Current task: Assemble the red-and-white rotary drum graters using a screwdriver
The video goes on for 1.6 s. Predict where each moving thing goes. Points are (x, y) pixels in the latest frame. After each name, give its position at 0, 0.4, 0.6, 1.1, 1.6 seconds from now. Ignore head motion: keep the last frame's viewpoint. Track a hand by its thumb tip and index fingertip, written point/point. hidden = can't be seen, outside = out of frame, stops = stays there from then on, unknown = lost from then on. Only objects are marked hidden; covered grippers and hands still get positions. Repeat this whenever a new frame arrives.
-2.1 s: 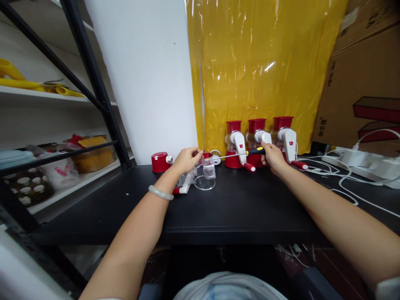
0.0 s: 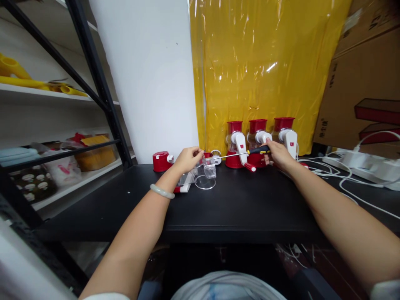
black and yellow screwdriver: (248, 152) (251, 151) (262, 148) (240, 166) (237, 164)
clear plastic grater housing: (206, 172) (206, 172) (206, 172) (207, 168) (209, 165)
left hand: (203, 153)/(202, 158) (203, 153)/(202, 158) (203, 151)/(201, 157) (203, 147)/(200, 160) (211, 169)/(208, 153)
right hand: (265, 139)/(261, 146) (269, 142)/(268, 143) (279, 140)/(278, 139) (249, 149)/(252, 154) (247, 148)/(249, 153)

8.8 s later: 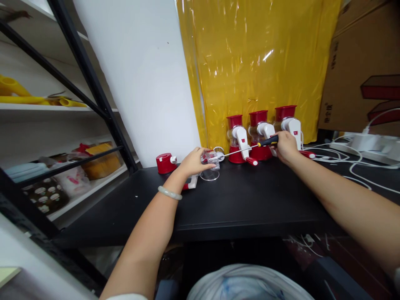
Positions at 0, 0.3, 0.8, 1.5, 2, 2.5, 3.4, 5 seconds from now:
black and yellow screwdriver: (258, 144) (258, 144) (258, 143) (257, 144) (256, 145) (254, 146) (250, 148) (249, 149)

